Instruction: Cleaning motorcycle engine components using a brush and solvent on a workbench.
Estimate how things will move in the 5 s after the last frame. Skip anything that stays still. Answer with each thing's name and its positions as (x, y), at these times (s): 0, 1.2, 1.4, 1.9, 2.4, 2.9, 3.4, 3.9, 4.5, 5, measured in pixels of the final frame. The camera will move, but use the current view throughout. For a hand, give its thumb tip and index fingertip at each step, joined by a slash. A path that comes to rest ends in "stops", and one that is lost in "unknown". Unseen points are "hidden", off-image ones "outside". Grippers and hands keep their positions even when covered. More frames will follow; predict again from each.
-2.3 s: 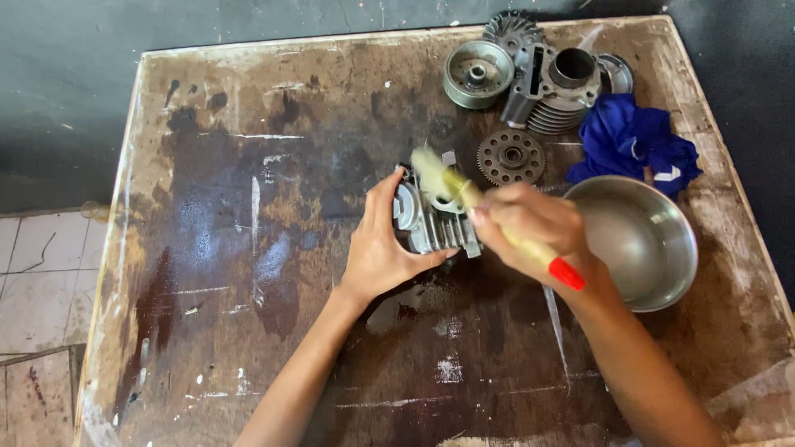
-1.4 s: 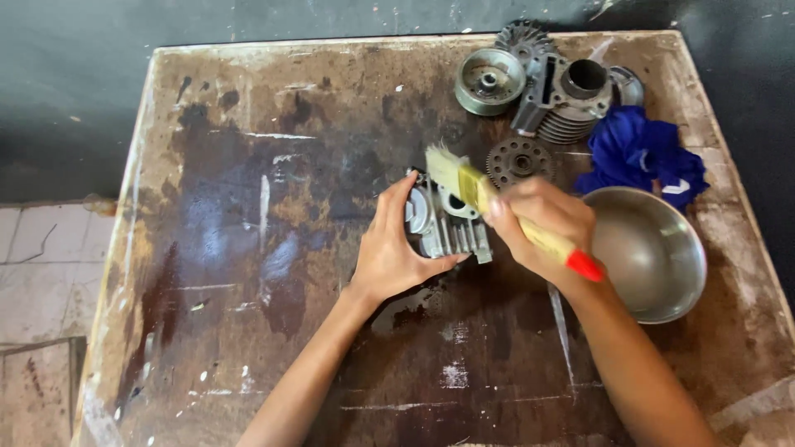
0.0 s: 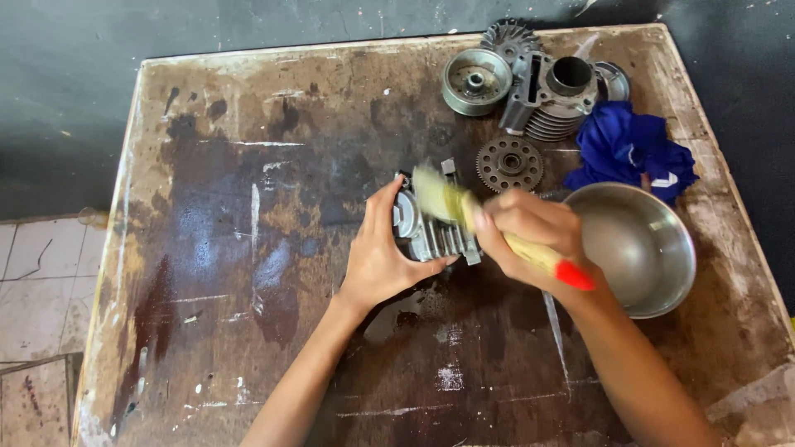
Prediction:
yellow paintbrush with red tip: (499, 230) (511, 234) (523, 272) (548, 239) (520, 267) (504, 240) (516, 228) (522, 225) (522, 214) (661, 229)
silver finned cylinder head: (435, 220) (436, 222) (432, 215) (437, 215) (420, 201) (404, 189) (406, 190) (423, 210) (428, 213) (432, 220)
left hand: (449, 261)/(398, 176) (452, 259)/(394, 176) (444, 260)/(392, 177) (453, 260)/(395, 175) (436, 236)/(387, 164) (415, 196)/(366, 164) (407, 207)/(369, 162) (402, 202)/(389, 174) (395, 208)/(404, 208) (416, 219)/(374, 182)
right hand: (479, 209)/(494, 221) (501, 209)/(515, 226) (494, 254)/(514, 276) (524, 229)/(526, 239) (499, 250)/(517, 265) (491, 221)/(504, 238) (507, 209)/(516, 225) (513, 206)/(522, 219) (513, 199)/(521, 205) (649, 197)/(657, 218)

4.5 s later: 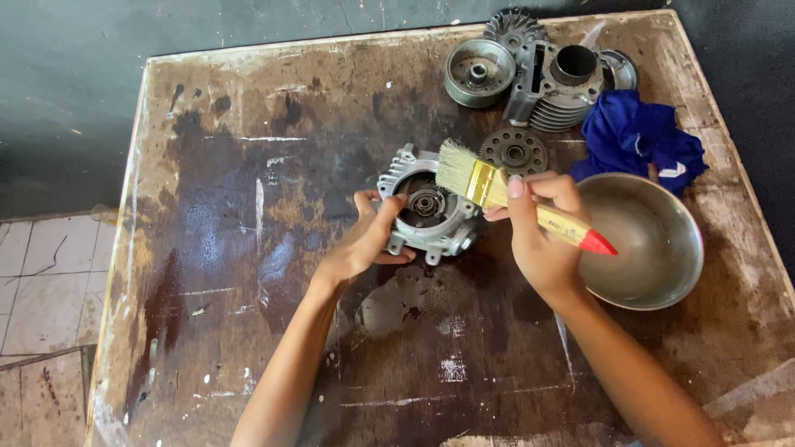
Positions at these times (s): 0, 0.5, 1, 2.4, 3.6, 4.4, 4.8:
yellow paintbrush with red tip: (523, 204) (666, 218) (699, 227) (475, 194) (485, 185) (488, 192) (492, 177)
left hand: (395, 198)/(405, 199) (416, 210)/(374, 173) (414, 202)/(399, 176) (387, 197)/(391, 168) (387, 196)/(394, 169) (446, 254)/(396, 170) (447, 256)/(393, 167)
right hand: (514, 188)/(521, 194) (654, 185)/(662, 207) (662, 212)/(665, 232) (464, 165)/(481, 194) (468, 156)/(483, 187) (466, 166)/(482, 196) (467, 158)/(479, 184)

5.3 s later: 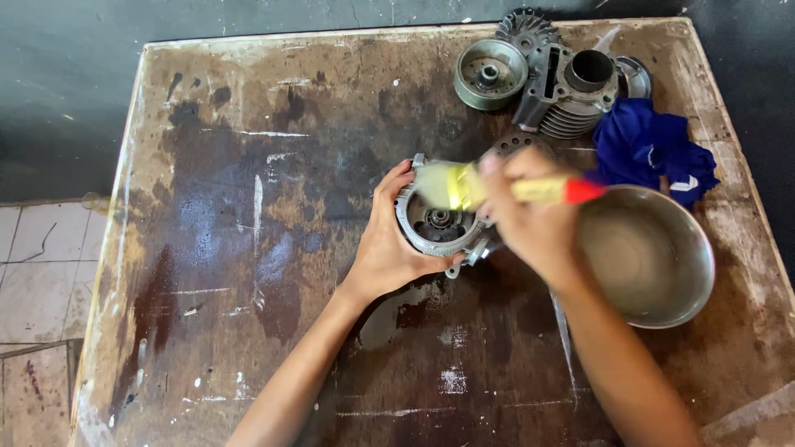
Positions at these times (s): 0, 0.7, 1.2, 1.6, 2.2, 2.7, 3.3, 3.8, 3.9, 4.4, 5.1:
yellow paintbrush with red tip: (503, 189) (500, 195) (556, 200) (578, 216) (573, 265) (578, 216) (547, 288) (568, 231) (535, 273) (516, 305) (506, 185)
right hand: (488, 163)/(499, 192) (488, 169)/(501, 196) (522, 171)/(537, 202) (553, 202)/(562, 233) (546, 234)/(570, 269) (550, 200)/(568, 237) (516, 251)/(545, 278) (536, 218)/(553, 249) (517, 247)/(540, 279) (485, 278)/(519, 299) (470, 168)/(489, 195)

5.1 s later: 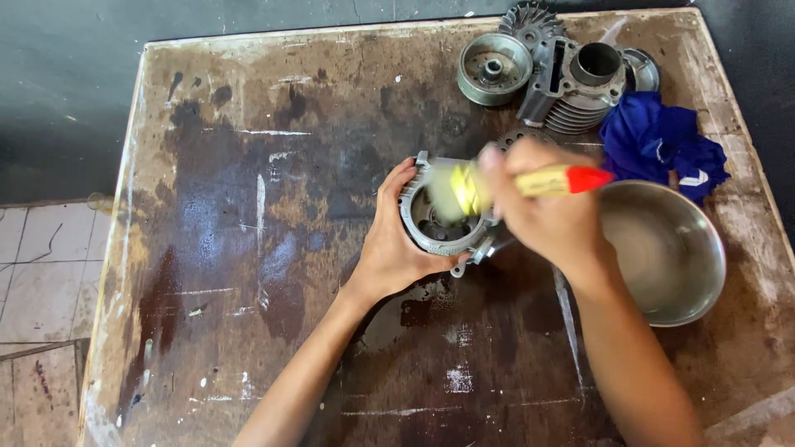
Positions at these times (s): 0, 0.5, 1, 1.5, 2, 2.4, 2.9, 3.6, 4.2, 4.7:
yellow paintbrush with red tip: (515, 185) (486, 201) (488, 210) (479, 208) (509, 203) (535, 185) (503, 212) (499, 213) (522, 195) (498, 216)
left hand: (463, 262)/(413, 169) (464, 261)/(393, 159) (467, 264)/(380, 158) (465, 261)/(383, 159) (461, 263)/(393, 160) (465, 261)/(399, 159) (462, 263)/(407, 168) stops
right hand: (478, 167)/(497, 196) (462, 193)/(479, 207) (457, 201)/(471, 210) (462, 194)/(482, 212) (477, 197)/(502, 216) (500, 175)/(516, 197) (483, 193)/(511, 215) (476, 196)/(505, 214) (485, 188)/(512, 212) (474, 202)/(500, 221)

